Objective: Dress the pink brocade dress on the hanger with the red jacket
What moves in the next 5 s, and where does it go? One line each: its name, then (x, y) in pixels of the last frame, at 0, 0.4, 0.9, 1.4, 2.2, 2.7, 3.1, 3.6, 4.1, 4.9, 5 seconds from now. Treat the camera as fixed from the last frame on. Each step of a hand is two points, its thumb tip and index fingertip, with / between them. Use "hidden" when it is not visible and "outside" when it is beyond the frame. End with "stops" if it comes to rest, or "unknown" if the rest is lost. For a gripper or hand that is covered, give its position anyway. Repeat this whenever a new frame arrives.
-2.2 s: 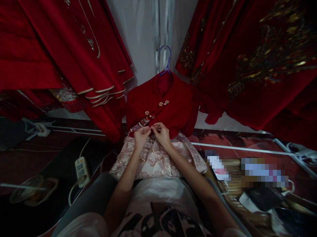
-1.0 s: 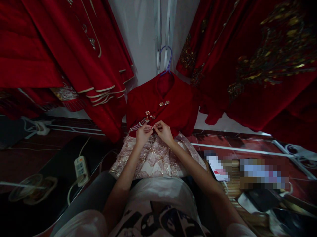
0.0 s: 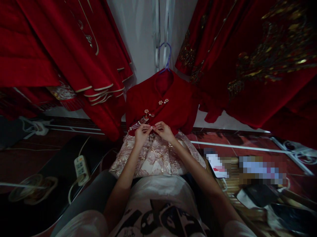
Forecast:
red jacket with floral clasps: (162, 103) (163, 104) (163, 104) (163, 104) (164, 104) (163, 92) (163, 88) (141, 107) stops
pink brocade dress: (157, 155) (157, 155) (157, 155) (157, 155) (157, 155) (157, 155) (157, 155) (160, 139) (159, 141) stops
left hand: (152, 128)/(150, 127) (151, 126)/(149, 125) (149, 114)/(151, 113) (156, 110)/(158, 112) (165, 101)/(167, 101) (144, 93)/(141, 80) (130, 82)/(132, 77) (141, 85)/(141, 87) (135, 101)/(134, 104) (167, 111)/(166, 112) (167, 111)/(166, 112)
right hand: (154, 128)/(156, 126) (156, 128)/(157, 127) (166, 131)/(165, 130) (167, 133)/(166, 132) (172, 122)/(170, 120) (163, 94)/(174, 92) (187, 82)/(192, 83) (194, 85)/(194, 91) (199, 105)/(198, 106) (212, 101)/(211, 100) (212, 101)/(212, 100)

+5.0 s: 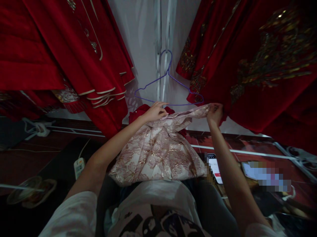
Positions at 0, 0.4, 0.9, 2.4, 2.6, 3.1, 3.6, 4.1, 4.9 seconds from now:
red jacket with floral clasps: (143, 111) (143, 111) (143, 111) (143, 111) (143, 111) (143, 111) (143, 111) (162, 110) (149, 95)
left hand: (167, 114)/(167, 115) (167, 113)/(168, 114) (167, 112)/(167, 114) (167, 112)/(168, 113) (170, 111)/(171, 113) (130, 100)/(132, 103) (140, 88)/(141, 90) (140, 116)/(138, 115) (143, 72)/(142, 77)
right hand: (213, 105)/(213, 104) (212, 96)/(211, 96) (214, 96)/(212, 96) (212, 93)/(211, 94) (198, 89)/(198, 89) (195, 88)/(195, 90) (196, 88)/(196, 90) (196, 88)/(196, 90) (193, 89)/(194, 91)

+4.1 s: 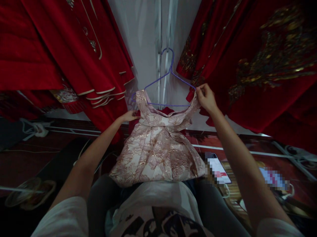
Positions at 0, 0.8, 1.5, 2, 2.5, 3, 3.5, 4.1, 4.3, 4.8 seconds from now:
red jacket with floral clasps: (162, 111) (150, 96) (156, 99) (164, 97) (167, 96) (168, 98) (165, 94) (164, 98) (164, 105) (165, 108)
pink brocade dress: (160, 143) (163, 143) (157, 155) stops
left hand: (140, 117)/(139, 116) (143, 72)/(143, 77) (146, 80)/(145, 86) (147, 87)/(147, 89) (148, 89)/(148, 91) (150, 91)/(149, 93) (156, 95)/(155, 99) (153, 102)/(153, 101) (160, 108)/(159, 104) (159, 106)/(157, 103)
right hand: (197, 88)/(197, 90) (194, 89)/(195, 91) (169, 105)/(168, 108) (188, 90)/(186, 84) (211, 85)/(209, 82) (216, 100)/(214, 96) (185, 103)/(183, 101) (171, 118)/(168, 118) (163, 114)/(160, 112) (165, 111)/(166, 100)

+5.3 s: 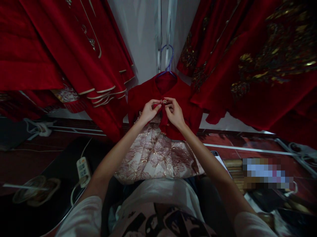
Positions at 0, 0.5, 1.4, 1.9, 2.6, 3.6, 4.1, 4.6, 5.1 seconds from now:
left hand: (161, 105)/(160, 103) (164, 106)/(163, 105) (162, 105)/(166, 104) (163, 110)/(167, 111) (149, 117)/(149, 118) (148, 115)/(147, 112) (148, 116)/(147, 113) (147, 127)/(143, 124) (146, 122)/(145, 121)
right hand: (166, 107)/(164, 99) (166, 103)/(164, 98) (163, 110)/(169, 97) (170, 118)/(174, 110) (150, 117)/(153, 114) (150, 114)/(152, 112) (151, 112)/(153, 111) (159, 131)/(161, 126) (161, 130)/(163, 128)

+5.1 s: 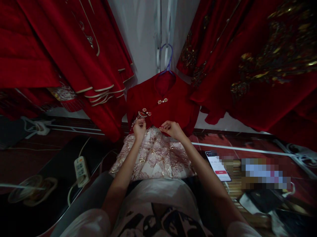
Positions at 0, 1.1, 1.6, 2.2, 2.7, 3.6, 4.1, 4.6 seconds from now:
left hand: (144, 122)/(144, 120) (146, 124)/(145, 122) (143, 125)/(143, 122) (146, 125)/(145, 124) (145, 115)/(145, 115) (158, 107)/(158, 105) (165, 103)/(164, 102) (159, 97)/(159, 92)
right hand: (159, 130)/(161, 128) (148, 122)/(148, 121) (151, 121)/(149, 121) (149, 124)/(149, 123) (155, 132)/(155, 131) (165, 137)/(163, 134) (171, 136)/(168, 135) (165, 99)/(162, 99)

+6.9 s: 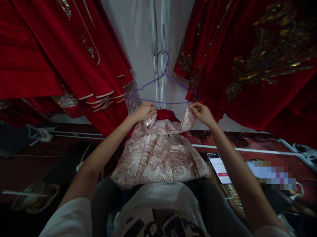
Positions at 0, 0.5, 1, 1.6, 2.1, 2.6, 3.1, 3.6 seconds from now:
left hand: (155, 112)/(155, 113) (169, 115)/(168, 116) (169, 115)/(169, 116) (168, 115)/(168, 116) (137, 96)/(138, 99) (126, 99)/(129, 103) (128, 94)/(129, 99) (132, 89)/(135, 92)
right hand: (190, 107)/(190, 108) (202, 97)/(201, 97) (211, 101)/(210, 102) (191, 93)/(191, 93) (189, 90)/(189, 92) stops

